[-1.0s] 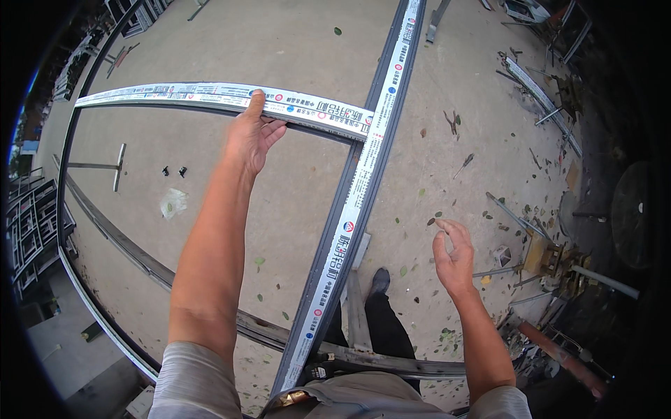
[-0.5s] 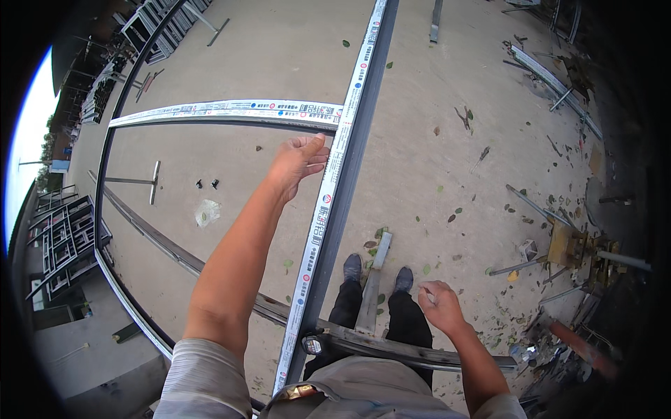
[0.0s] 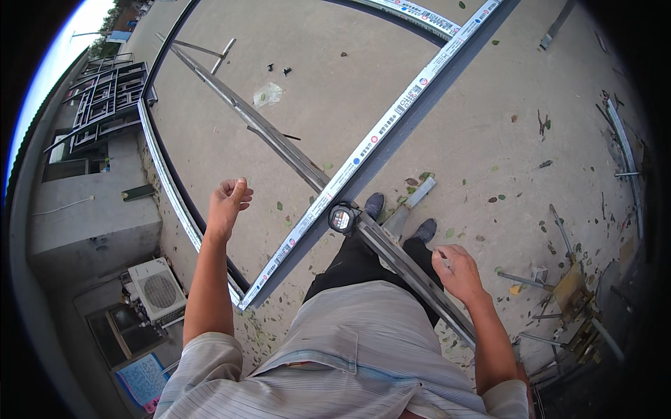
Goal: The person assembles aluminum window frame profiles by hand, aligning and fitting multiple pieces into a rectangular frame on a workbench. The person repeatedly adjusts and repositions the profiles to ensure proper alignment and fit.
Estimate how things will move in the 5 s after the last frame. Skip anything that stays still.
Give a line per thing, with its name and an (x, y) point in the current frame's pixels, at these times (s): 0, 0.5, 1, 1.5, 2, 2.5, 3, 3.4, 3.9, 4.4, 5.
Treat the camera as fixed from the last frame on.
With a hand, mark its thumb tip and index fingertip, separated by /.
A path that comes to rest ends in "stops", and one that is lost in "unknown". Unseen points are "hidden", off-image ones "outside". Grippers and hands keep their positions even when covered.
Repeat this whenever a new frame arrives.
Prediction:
long dark aluminum profile with white film: (176, 199) (176, 199) (201, 231) (203, 223) (194, 216) (192, 217) (193, 199) (188, 223) (195, 263) (302, 346) (345, 402)
left hand: (244, 177)/(245, 187) (240, 245)/(236, 247) (242, 269)/(237, 272) (245, 261)/(238, 264) (246, 260)/(240, 257) (243, 281)/(241, 258) (235, 261)/(233, 234) (221, 286)/(218, 263) (238, 318)/(232, 296) (300, 369)/(286, 349) (357, 416)/(346, 400)
right hand: (436, 256)/(437, 250) (387, 261)/(388, 251) (252, 285)/(255, 277) (267, 304)/(264, 296) (322, 362)/(327, 358) (278, 332)/(284, 327) (275, 338)/(282, 335) (229, 312)/(252, 303) (245, 335)/(253, 325) (309, 381)/(313, 367) (368, 418)/(368, 407)

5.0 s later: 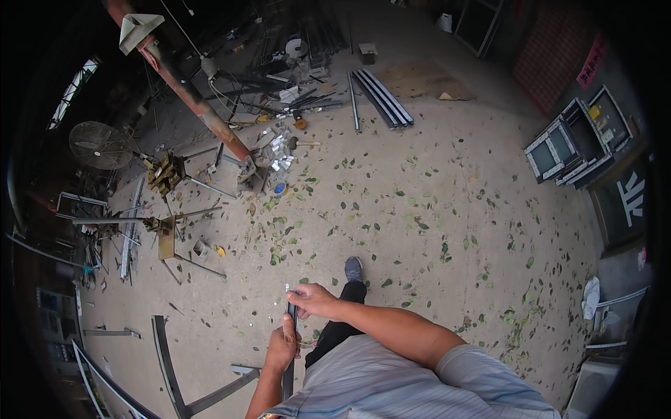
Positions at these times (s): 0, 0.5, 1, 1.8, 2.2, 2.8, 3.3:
long dark aluminum profile with white film: (290, 346) (331, 198) (398, 119) (415, 45) (411, 38) (383, 35) (352, 28)
left hand: (285, 315)/(298, 341) (328, 187)/(336, 215) (394, 122)/(389, 146) (418, 43)/(416, 55) (415, 36)/(415, 47) (387, 33)/(394, 41) (353, 27)/(361, 32)
right hand: (285, 294)/(290, 303) (346, 138)/(347, 154) (421, 87)/(418, 98) (495, 114)/(494, 116) (479, 85)/(480, 88) (442, 46)/(442, 49) (414, 34)/(414, 37)

